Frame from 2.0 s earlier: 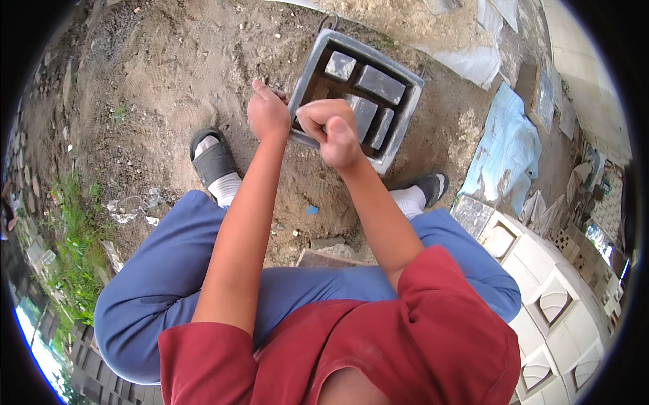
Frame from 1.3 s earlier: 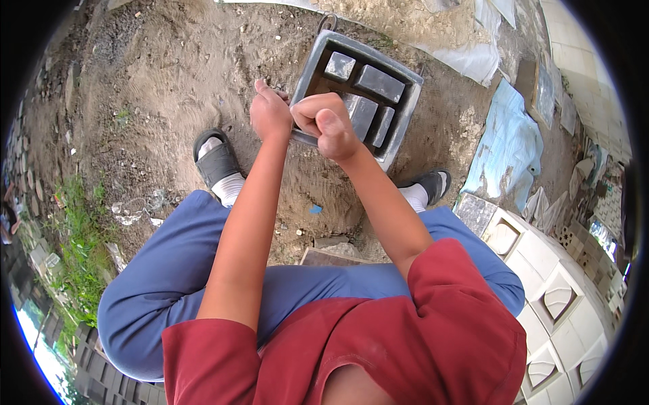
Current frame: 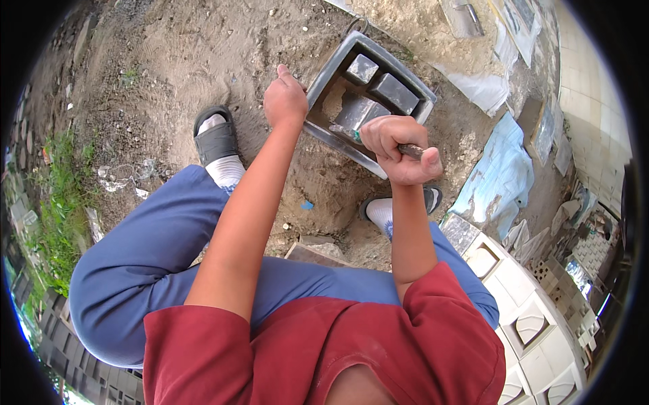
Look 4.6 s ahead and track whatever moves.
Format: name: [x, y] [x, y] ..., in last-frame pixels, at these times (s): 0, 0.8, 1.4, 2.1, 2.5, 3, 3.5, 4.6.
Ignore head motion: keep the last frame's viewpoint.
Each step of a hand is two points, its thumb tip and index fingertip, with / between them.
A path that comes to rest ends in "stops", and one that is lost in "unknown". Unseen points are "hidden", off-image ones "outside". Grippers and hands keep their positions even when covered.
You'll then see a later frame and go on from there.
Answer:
metal tamping rod with flat head and green wrap: [377, 141] [347, 136] [337, 109] [358, 137] [368, 146] [380, 157] [367, 149] [345, 134]
right hand: [443, 152]/[402, 153] [365, 137]/[350, 137] [347, 95]/[344, 117] [367, 142]/[359, 144] [361, 142]/[358, 145] [401, 164]/[383, 161] [382, 155]/[381, 165] [369, 148]/[370, 158]

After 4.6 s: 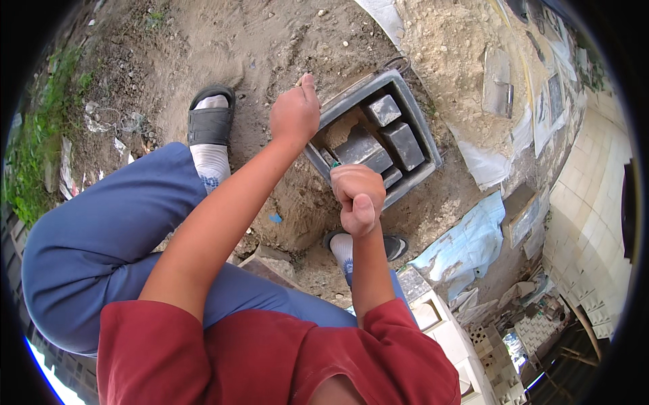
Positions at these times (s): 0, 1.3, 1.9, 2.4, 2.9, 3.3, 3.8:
metal tamping rod with flat head and green wrap: [345, 176] [337, 165] [343, 174] [342, 170] [337, 172] [351, 186] [373, 212]
right hand: [366, 204]/[359, 205] [351, 178]/[349, 185] [342, 187]/[346, 190] [353, 183]/[353, 193] [350, 187]/[354, 195] [366, 205]/[370, 210] [373, 224]/[376, 226]

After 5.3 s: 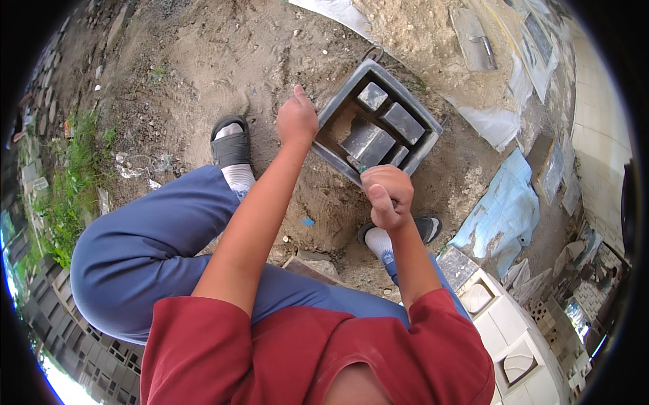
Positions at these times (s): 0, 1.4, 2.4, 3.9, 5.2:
metal tamping rod with flat head and green wrap: [373, 177] [363, 162] [462, 170] [397, 171] [401, 179]
right hand: [360, 181]/[375, 194] [330, 151]/[348, 164] [520, 173]/[470, 185] [396, 152]/[388, 170] [403, 159]/[391, 177]

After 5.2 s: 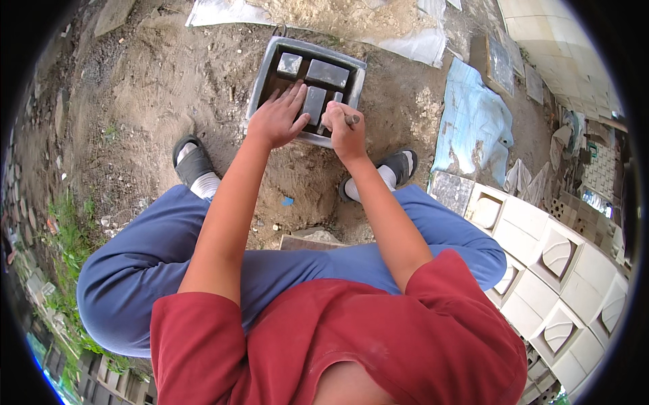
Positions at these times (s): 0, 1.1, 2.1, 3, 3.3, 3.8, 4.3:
metal tamping rod with flat head and green wrap: [342, 119] [339, 113] [340, 117] [344, 110] [342, 106] [340, 95] [352, 86]
right hand: [335, 102]/[333, 122] [334, 92]/[330, 112] [335, 96]/[330, 118] [340, 90]/[335, 111] [340, 84]/[335, 107] [337, 69]/[332, 91] [344, 60]/[338, 82]

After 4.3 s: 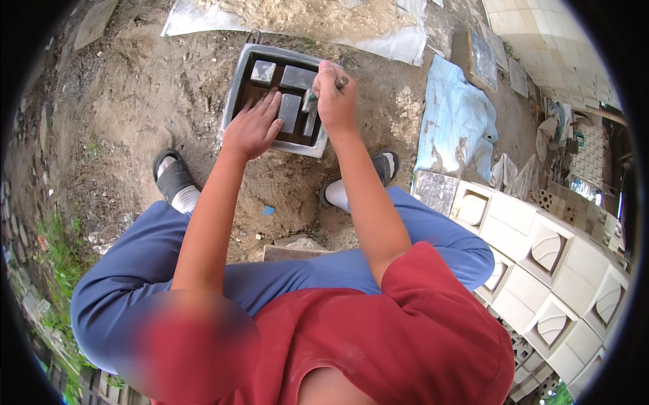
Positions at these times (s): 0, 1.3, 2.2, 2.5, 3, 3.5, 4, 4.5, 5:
metal tamping rod with flat head and green wrap: [327, 89] [315, 89] [310, 95] [310, 105] [316, 122] [316, 120] [322, 115] [318, 112] [318, 110]
right hand: [317, 64]/[312, 86] [305, 70]/[304, 90] [297, 78]/[293, 91] [296, 86]/[296, 106] [312, 97]/[309, 119] [316, 89]/[309, 112] [309, 88]/[304, 112] [305, 90]/[304, 111] [311, 85]/[308, 108]

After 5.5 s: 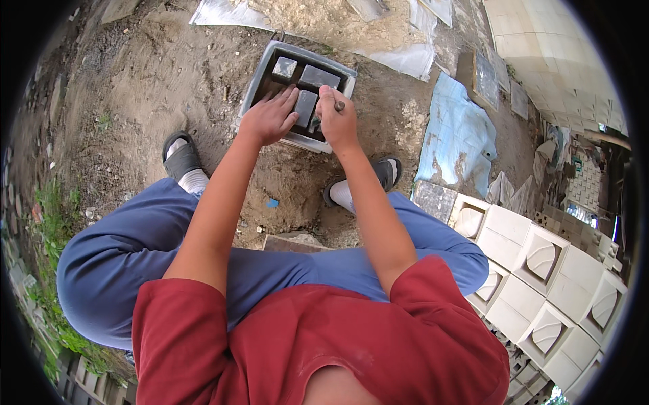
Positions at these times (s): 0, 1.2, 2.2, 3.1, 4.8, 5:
metal tamping rod with flat head and green wrap: [331, 111] [334, 105] [337, 93] [334, 88] [329, 107] [330, 114]
right hand: [328, 85]/[322, 108] [331, 79]/[324, 99] [343, 64]/[334, 84] [336, 60]/[332, 84] [326, 81]/[317, 94] [322, 90]/[317, 107]

